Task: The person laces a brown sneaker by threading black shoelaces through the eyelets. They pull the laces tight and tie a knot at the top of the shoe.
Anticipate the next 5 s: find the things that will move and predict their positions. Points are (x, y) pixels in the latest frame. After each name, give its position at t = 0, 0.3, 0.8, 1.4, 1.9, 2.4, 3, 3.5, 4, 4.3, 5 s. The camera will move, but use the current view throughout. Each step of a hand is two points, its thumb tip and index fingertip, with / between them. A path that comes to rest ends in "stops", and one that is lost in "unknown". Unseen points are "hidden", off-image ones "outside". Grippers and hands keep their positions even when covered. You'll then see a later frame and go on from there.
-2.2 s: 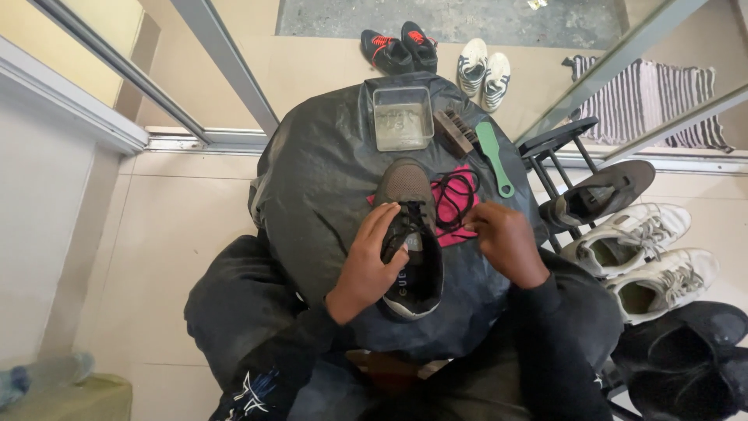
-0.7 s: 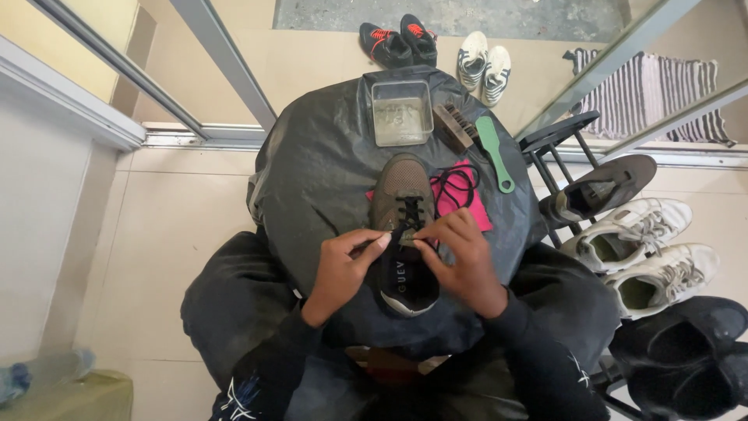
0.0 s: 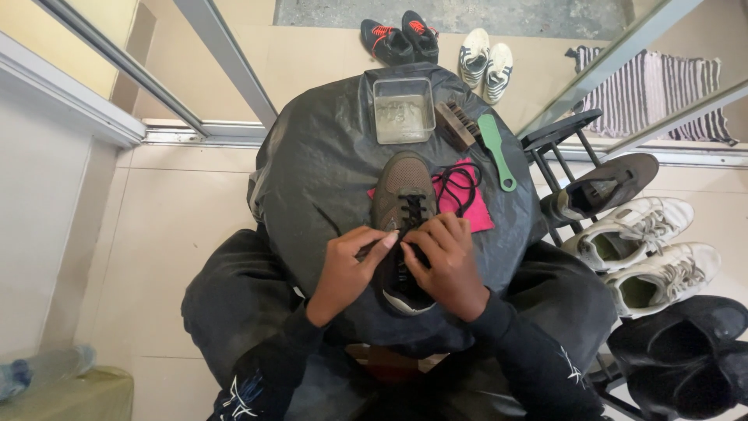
left hand: (391, 235)/(396, 238) (387, 236)/(396, 235) (387, 237)/(390, 243) (390, 243)/(399, 223) (373, 230)/(374, 221) (393, 245)/(408, 228) (393, 243)/(395, 233) (380, 256)/(383, 253) (370, 267)/(380, 267) (376, 258)/(383, 236) (385, 229)/(385, 210)
right hand: (404, 237)/(404, 238) (399, 239)/(402, 241) (402, 243)/(393, 240) (407, 242)/(399, 240) (405, 243)/(398, 242) (408, 242)/(399, 240) (407, 240)/(398, 241) (424, 238)/(412, 220) (427, 237)/(422, 221) (427, 237)/(421, 223) (418, 238)/(414, 223)

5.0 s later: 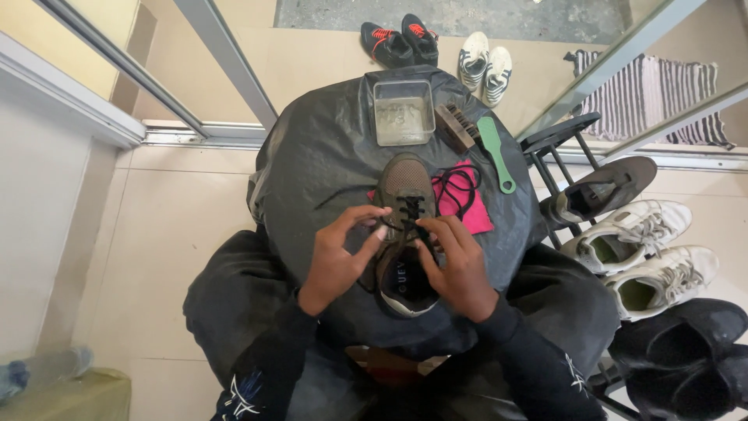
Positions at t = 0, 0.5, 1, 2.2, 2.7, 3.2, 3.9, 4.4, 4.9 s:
left hand: (385, 228)/(385, 209) (401, 240)/(408, 234) (362, 220)/(381, 215) (401, 238)/(408, 231) (375, 222)/(385, 214) (416, 248)/(417, 236) (421, 255)/(424, 243) (413, 247)/(419, 239) (418, 250)/(428, 243)
right hand: (418, 238)/(414, 222) (413, 244)/(413, 237) (426, 243)/(429, 240) (411, 248)/(412, 230) (440, 232)/(427, 228) (436, 238)/(426, 238) (426, 247)/(424, 247) (430, 257)/(431, 242) (442, 247)/(439, 236)

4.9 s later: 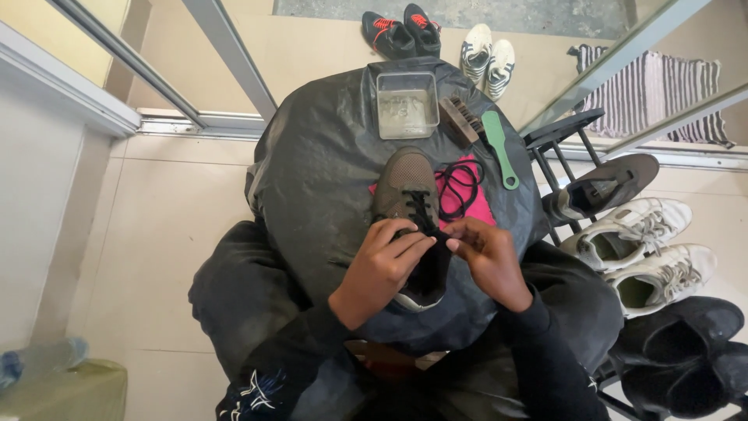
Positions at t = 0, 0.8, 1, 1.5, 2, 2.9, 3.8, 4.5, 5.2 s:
left hand: (425, 245)/(436, 238) (433, 245)/(438, 243) (428, 244)/(437, 241) (420, 251)/(437, 237) (422, 251)/(434, 235) (423, 248)/(439, 235) (417, 246)/(433, 227) (403, 238)/(420, 217) (401, 242)/(403, 221)
right hand: (447, 242)/(445, 232) (441, 248)/(442, 239) (435, 249)/(440, 240) (435, 250)/(439, 241) (428, 250)/(436, 243) (428, 251)/(437, 242) (439, 247)/(434, 243) (501, 212)/(499, 211) (478, 225)/(467, 226)

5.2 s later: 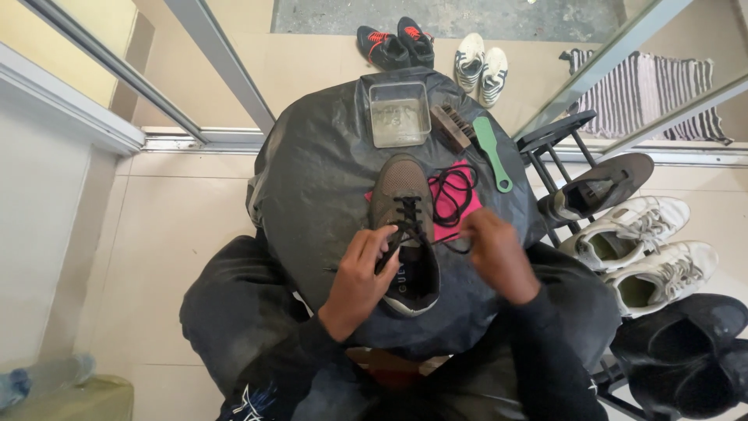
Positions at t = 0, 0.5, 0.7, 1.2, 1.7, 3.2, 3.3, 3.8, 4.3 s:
left hand: (396, 247)/(397, 227) (395, 245)/(395, 227) (398, 248)/(396, 231) (395, 237)/(395, 228) (400, 234)/(402, 222) (399, 219)/(402, 215) stops
right hand: (472, 228)/(461, 230) (438, 238)/(430, 240) (447, 232)/(441, 233) (434, 233)/(430, 224) (431, 230)/(432, 211) (409, 246)/(395, 222) (412, 241)/(404, 227) (407, 224)/(404, 225) (430, 225)/(417, 228)

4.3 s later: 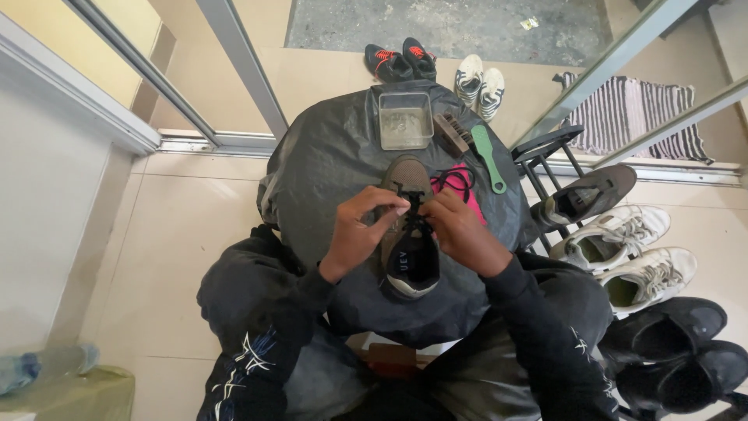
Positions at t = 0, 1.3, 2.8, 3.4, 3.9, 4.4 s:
left hand: (404, 206)/(408, 205) (405, 210)/(428, 199) (385, 222)/(399, 204) (396, 213)/(405, 202) (410, 212)/(413, 194) (411, 209)/(415, 200)
right hand: (431, 213)/(420, 215) (423, 234)/(424, 223) (444, 226)/(432, 205) (444, 233)/(437, 224) (429, 220)/(428, 202) (424, 220)/(429, 206)

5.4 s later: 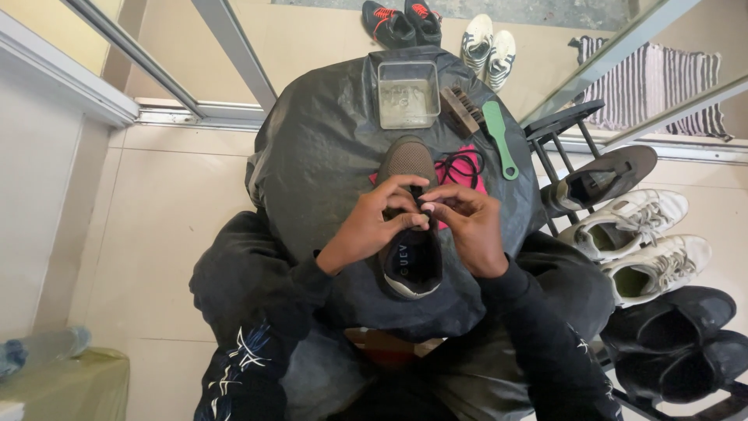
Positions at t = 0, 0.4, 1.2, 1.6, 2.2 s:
left hand: (426, 220)/(428, 181) (421, 219)/(425, 182) (409, 199)/(420, 186) (418, 213)/(424, 204) (405, 200)/(407, 203)
right hand: (423, 209)/(425, 197) (421, 218)/(421, 207) (429, 209)/(420, 212) (421, 216)/(417, 213) (432, 209)/(424, 222)

